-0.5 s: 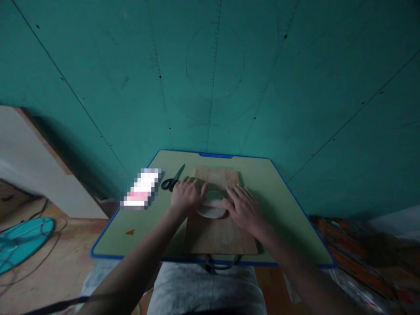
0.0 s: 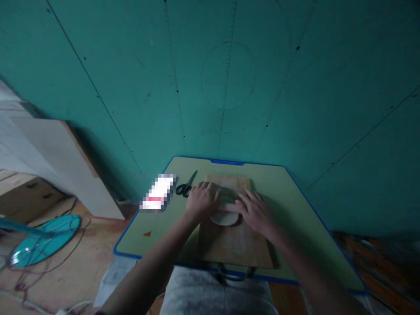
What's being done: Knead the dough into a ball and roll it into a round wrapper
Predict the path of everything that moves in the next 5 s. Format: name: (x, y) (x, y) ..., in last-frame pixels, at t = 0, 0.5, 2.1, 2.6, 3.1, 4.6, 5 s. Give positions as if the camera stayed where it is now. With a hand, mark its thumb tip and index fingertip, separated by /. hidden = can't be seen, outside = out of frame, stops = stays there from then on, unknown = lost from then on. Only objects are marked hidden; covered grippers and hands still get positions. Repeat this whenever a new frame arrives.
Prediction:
wooden rolling pin: (222, 207) (219, 209) (220, 209) (220, 210) (219, 208) (229, 236) (221, 224)
left hand: (220, 191)/(215, 189) (170, 182)/(159, 177) unknown
right hand: (236, 200)/(237, 194) (238, 211)/(235, 202) (237, 212)/(236, 202) (238, 212)/(236, 203) (240, 204)/(235, 199) (245, 237)/(239, 213) (236, 217)/(233, 203)

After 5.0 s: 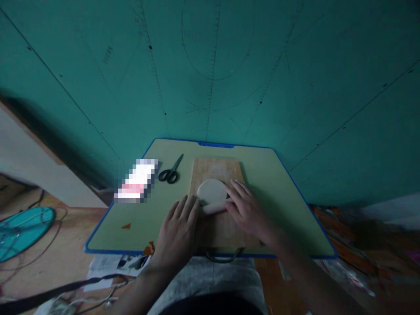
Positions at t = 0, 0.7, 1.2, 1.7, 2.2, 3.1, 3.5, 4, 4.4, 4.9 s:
wooden rolling pin: (210, 209) (206, 196) (199, 180) (207, 198) (216, 180) (249, 176) (235, 188) (217, 198) (217, 185) (220, 212)
flat round piece of dough: (213, 195) (213, 195) (213, 195) (213, 195) (213, 195) (214, 189) (217, 204) stops
left hand: (202, 220)/(201, 203) (200, 192)/(193, 187) (185, 158)/(183, 164) (197, 180)/(193, 183) (209, 155)/(204, 158) (216, 188)/(220, 181) (197, 192)/(198, 179) (207, 188)/(205, 177) (211, 170)/(206, 164) (208, 228)/(207, 203)
right hand: (225, 201)/(222, 187) (214, 176)/(214, 171) (214, 155)/(212, 159) (219, 208)/(221, 190) (226, 172)/(229, 166) (261, 196)/(256, 189) (253, 206)/(246, 196) (227, 197)/(227, 183) (228, 172)/(226, 171) (232, 219)/(233, 200)

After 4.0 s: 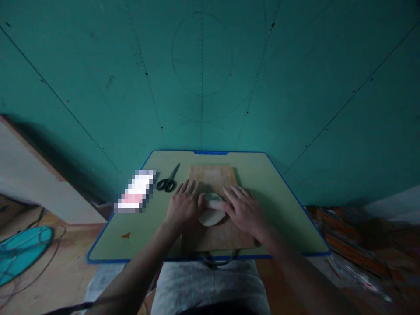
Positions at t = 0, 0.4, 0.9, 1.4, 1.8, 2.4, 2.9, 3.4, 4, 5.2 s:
wooden rolling pin: (213, 204) (213, 192) (215, 217) (225, 199) (219, 209) (229, 213) (217, 216) (209, 216) (199, 206) (201, 207)
left hand: (202, 194)/(201, 184) (206, 177)/(202, 172) (205, 233)/(203, 209) (222, 181)/(215, 172) (210, 194)/(210, 187) (240, 191)/(240, 182) (203, 222)/(204, 208) (200, 227)/(199, 210) (186, 212)/(188, 201) (194, 210)/(182, 197)
right hand: (222, 202)/(222, 189) (223, 178)/(221, 177) (228, 223)/(228, 204) (237, 196)/(234, 188) (227, 220)/(229, 199) (235, 237)/(241, 211) (230, 227)/(230, 208) (209, 189)/(210, 182) (204, 171)/(202, 177) (209, 189)/(206, 184)

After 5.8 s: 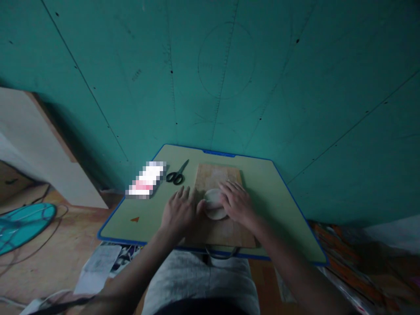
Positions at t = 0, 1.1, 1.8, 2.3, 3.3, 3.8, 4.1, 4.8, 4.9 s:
wooden rolling pin: (210, 204) (218, 199) (200, 185) (214, 205) (214, 202) (226, 205) (233, 204) (253, 197) (250, 199)
left hand: (203, 201)/(197, 193) (195, 202)/(197, 200) (188, 198)/(185, 198) (210, 200)/(213, 193) (208, 186)/(211, 183) (233, 185)/(234, 179) (241, 179)/(238, 178) (224, 204)/(222, 189) (222, 207)/(219, 192)
right hand: (220, 194)/(217, 184) (242, 221)/(247, 198) (238, 204)/(239, 184) (230, 206)/(226, 195) (221, 219)/(221, 201) (231, 221)/(233, 202) (241, 211)/(240, 198) (260, 219)/(259, 214) (259, 221)/(257, 217)

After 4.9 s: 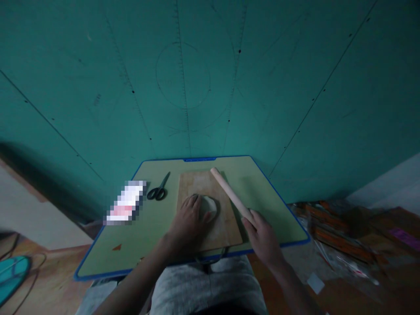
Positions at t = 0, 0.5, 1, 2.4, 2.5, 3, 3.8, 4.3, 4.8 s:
wooden rolling pin: (234, 198) (204, 227) (214, 210) (238, 200) (236, 199) (209, 225) (215, 218) (214, 210) (213, 222)
flat round piece of dough: (204, 210) (203, 210) (203, 210) (207, 220) (206, 221) stops
left hand: (208, 212)/(204, 198) (194, 206)/(195, 196) (209, 189)/(205, 186) (217, 224)/(214, 207) (213, 221)/(209, 206) (196, 211)/(197, 197) (200, 205)/(199, 191) (203, 197)/(200, 189) (204, 232)/(201, 211)
right hand: (244, 217)/(243, 213) (221, 234)/(216, 219) (231, 205)/(226, 198) (244, 225)/(239, 228) (244, 225)/(241, 228) (221, 232)/(218, 219) (231, 204)/(229, 200) (226, 193)/(226, 192) (230, 206)/(227, 201)

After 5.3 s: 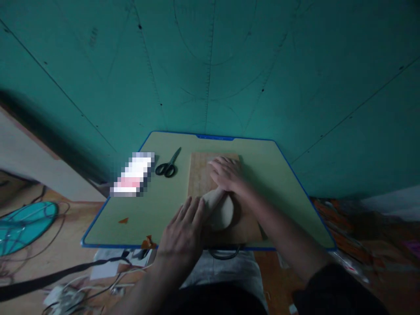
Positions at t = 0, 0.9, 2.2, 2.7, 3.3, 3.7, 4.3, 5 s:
wooden rolling pin: (213, 202) (230, 216) (218, 205) (226, 227) (198, 204) (213, 213) (248, 198) (225, 202)
flat round piece of dough: (217, 211) (217, 211) (217, 211) (217, 211) (217, 211) (217, 211) (221, 209) (223, 205)
left hand: (205, 224)/(207, 201) (226, 246)/(225, 215) (212, 201)/(203, 184) (224, 258)/(221, 226) (191, 221)/(190, 204) (207, 218)/(205, 207) (216, 221)/(215, 196) (219, 203)/(213, 183)
right hand: (211, 169)/(208, 164) (244, 203)/(240, 188) (229, 185)/(225, 176) (243, 222)/(235, 199) (193, 173)/(191, 170) (225, 212)/(225, 195) (269, 214)/(266, 207) (235, 196)/(237, 183)

